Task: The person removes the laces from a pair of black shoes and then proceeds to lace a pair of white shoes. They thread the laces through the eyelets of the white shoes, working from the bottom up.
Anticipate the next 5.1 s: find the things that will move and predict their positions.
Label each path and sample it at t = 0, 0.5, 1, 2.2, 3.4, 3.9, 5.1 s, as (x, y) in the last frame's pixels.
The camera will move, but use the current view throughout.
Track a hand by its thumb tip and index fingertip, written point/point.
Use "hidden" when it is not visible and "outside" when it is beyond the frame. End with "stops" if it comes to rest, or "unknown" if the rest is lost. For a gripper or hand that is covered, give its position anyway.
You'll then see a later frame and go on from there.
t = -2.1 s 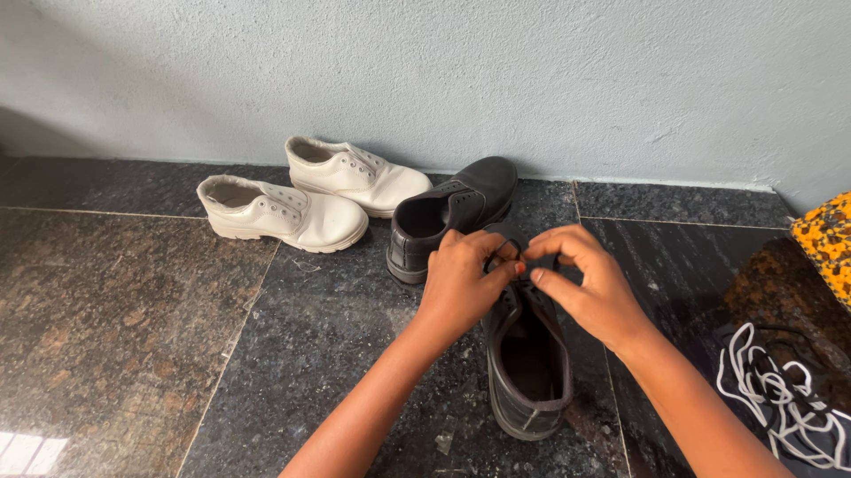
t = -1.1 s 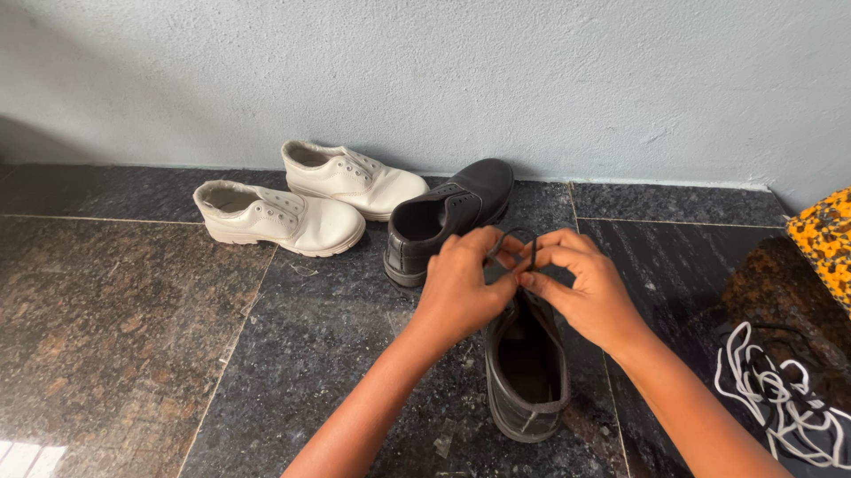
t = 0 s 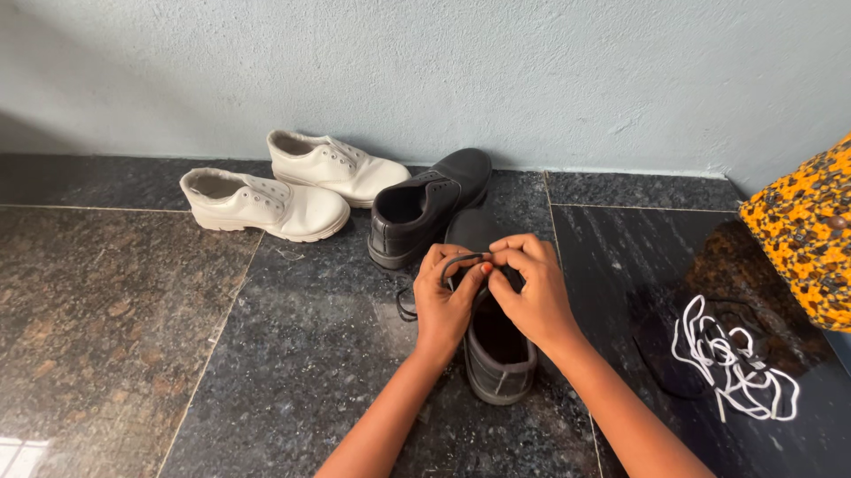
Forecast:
black shoelace: (465, 263) (474, 291) (470, 280) (444, 274) (511, 284) (503, 266) (508, 267)
left hand: (485, 266)/(481, 258) (481, 280)/(485, 253) (485, 270)/(483, 264) (430, 266)/(413, 242) (486, 307)/(491, 265) (491, 272)/(492, 264) (498, 270)/(495, 265)
right hand: (491, 272)/(490, 266) (489, 265)/(487, 257) (509, 273)/(503, 259) (506, 275)/(489, 258) (521, 270)/(517, 270) (512, 269)/(512, 268) (512, 275)/(509, 267)

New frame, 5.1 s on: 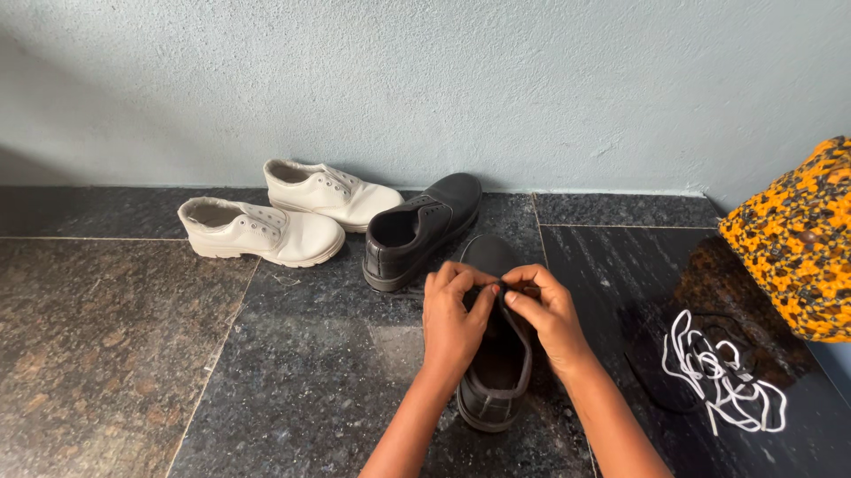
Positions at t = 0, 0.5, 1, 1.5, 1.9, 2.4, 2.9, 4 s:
black shoelace: (503, 287) (516, 283) (500, 287) (503, 287) (506, 292) (522, 303) (528, 288) (543, 290)

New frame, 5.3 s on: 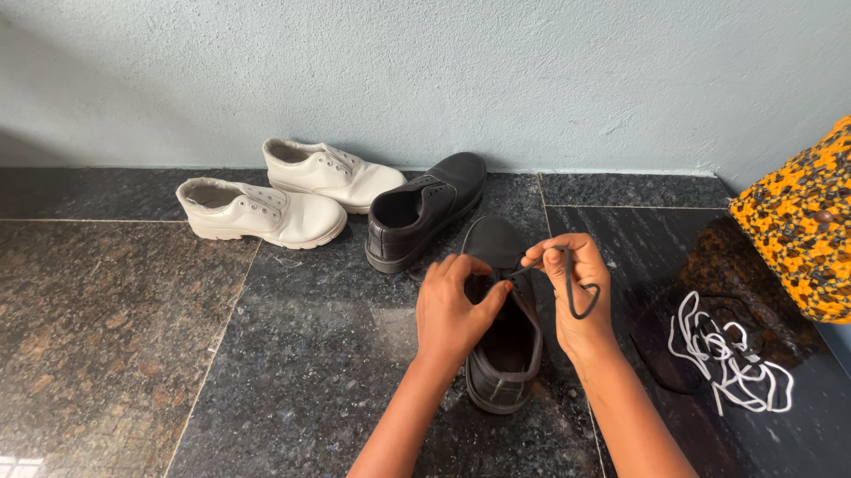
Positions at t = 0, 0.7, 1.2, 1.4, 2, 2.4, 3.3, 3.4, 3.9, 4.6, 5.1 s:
black shoelace: (569, 279) (536, 279) (472, 274) (481, 272) (438, 261) (388, 282) (469, 276) (470, 276) (447, 260) (472, 277) (449, 262)
left hand: (506, 286)/(483, 275) (475, 271)/(476, 251) (463, 263)/(462, 266) (480, 275)/(472, 267) (404, 246)/(404, 248) (459, 265)/(461, 241) (465, 266)/(459, 268) (462, 263)/(454, 266) (421, 247)/(418, 251) (471, 275)/(470, 272) (430, 251)/(423, 252)
right hand: (549, 250)/(545, 250) (561, 269)/(580, 222) (503, 296)/(487, 269) (499, 312)/(487, 265) (504, 314)/(487, 271) (499, 294)/(490, 262) (515, 271)/(521, 275) (514, 268)/(523, 274) (502, 280)/(496, 276) stops

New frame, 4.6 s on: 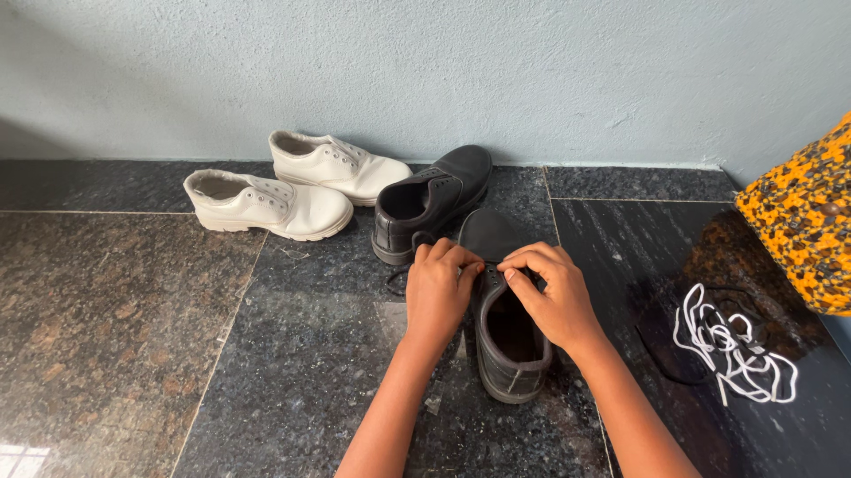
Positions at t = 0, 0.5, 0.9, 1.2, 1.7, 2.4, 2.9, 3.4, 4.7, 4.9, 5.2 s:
black shoelace: (479, 268) (456, 253) (399, 279) (397, 278) (395, 281) (452, 255) (395, 279) (395, 274) (381, 278) stops
left hand: (477, 266)/(477, 263) (437, 242)/(431, 243) (474, 263)/(472, 260) (454, 250)/(449, 253) (466, 260)/(472, 233) (434, 244)/(436, 243) (471, 260)/(474, 242) (441, 246)/(439, 249) (466, 260)/(466, 243) (459, 253)/(458, 252) (437, 245)/(435, 246)
right hand: (507, 272)/(502, 273) (507, 273)/(502, 271) (505, 279)/(501, 266) (504, 293)/(499, 266) (504, 292)/(500, 264) (521, 293)/(510, 255) (519, 293)/(507, 257) (519, 290)/(504, 260) (520, 289)/(510, 251) (522, 289)/(508, 261) (525, 288)/(510, 260)

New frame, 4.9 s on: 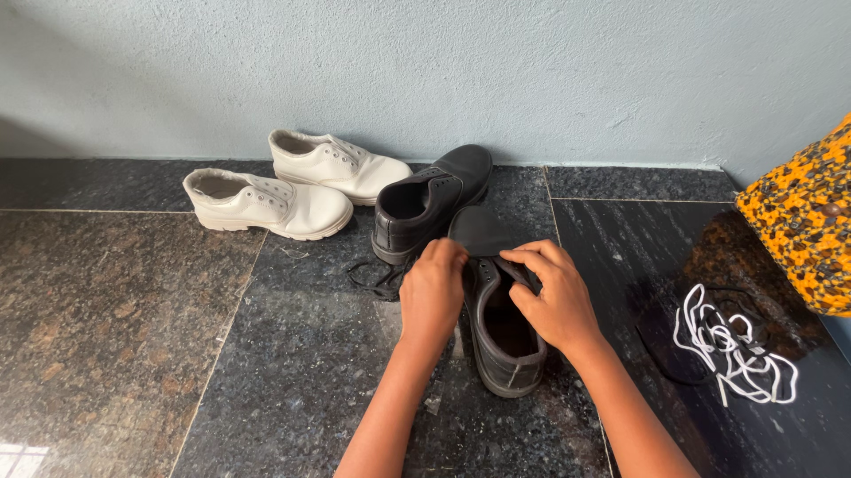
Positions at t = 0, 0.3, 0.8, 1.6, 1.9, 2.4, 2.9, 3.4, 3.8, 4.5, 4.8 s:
black leather shoe: (500, 304) (498, 306) (539, 290) (530, 265) (533, 264) (594, 248) (594, 248) (594, 248) (594, 248) (522, 220) (546, 227)
black leather shoe: (431, 200) (431, 200) (431, 200) (444, 209) (445, 208) (445, 208) (445, 208) (445, 208) (445, 208) (452, 199) (495, 188)
black shoelace: (378, 278) (375, 279) (443, 310) (443, 310) (465, 289) (603, 268) (652, 338) (629, 278) (603, 293) stops
tangle of white and black laces: (731, 347) (731, 347) (731, 347) (731, 347) (731, 347) (731, 347) (731, 347) (645, 268) (641, 260) (658, 290) (658, 290)
left hand: (457, 253)/(457, 252) (436, 244)/(434, 245) (412, 253)/(411, 252) (431, 296)/(414, 273) (440, 268)/(438, 257) (567, 270)/(556, 250) (628, 361)/(617, 324) (611, 291)/(611, 262) (579, 321)/(588, 269) (430, 262)/(421, 232) (437, 233)/(439, 212)
right hand: (520, 289)/(507, 260) (524, 287)/(509, 259) (559, 254)/(566, 239) (561, 241)/(551, 225) (564, 241)/(557, 225) (605, 271)/(598, 245) (711, 376)/(747, 318) (637, 296)/(639, 256) (623, 282)/(626, 249) (496, 275)/(510, 243) (499, 281)/(519, 250)

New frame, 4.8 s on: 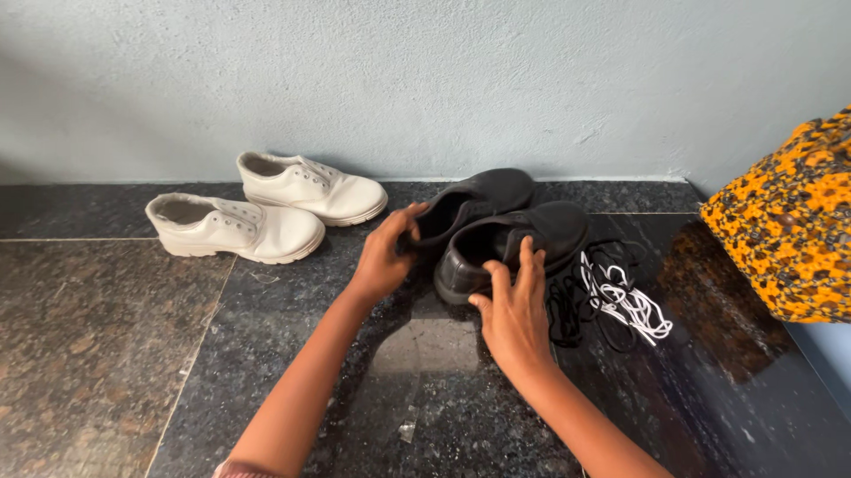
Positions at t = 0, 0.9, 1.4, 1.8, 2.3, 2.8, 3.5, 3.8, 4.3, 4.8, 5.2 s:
black leather shoe: (511, 248) (539, 228) stops
black leather shoe: (465, 208) (500, 182) (494, 187) stops
white shoe: (235, 228) (235, 228) (235, 228) (263, 250) (398, 302) (445, 295) (438, 300) stops
white shoelace: hidden hidden hidden hidden hidden hidden (580, 281) (587, 279) (561, 262) (492, 219) (434, 204)
left hand: (412, 254)/(412, 233) (429, 217)/(430, 170) (313, 247)/(237, 203) (296, 258)/(266, 217) (412, 312)/(400, 267) (434, 297)/(433, 246) (520, 260)/(504, 229) (519, 258)/(510, 240) (562, 247)/(550, 215) (410, 176)/(420, 170) (214, 166)/(221, 166)
right hand: (473, 300)/(492, 269) (500, 276)/(521, 239) (500, 273)/(520, 239) (499, 277)/(520, 242) (504, 274)/(520, 239) (511, 268)/(518, 237) (577, 253)/(576, 258) (584, 245)/(574, 246) (584, 227)/(560, 215) (549, 261)/(536, 257) (639, 238)/(629, 234)

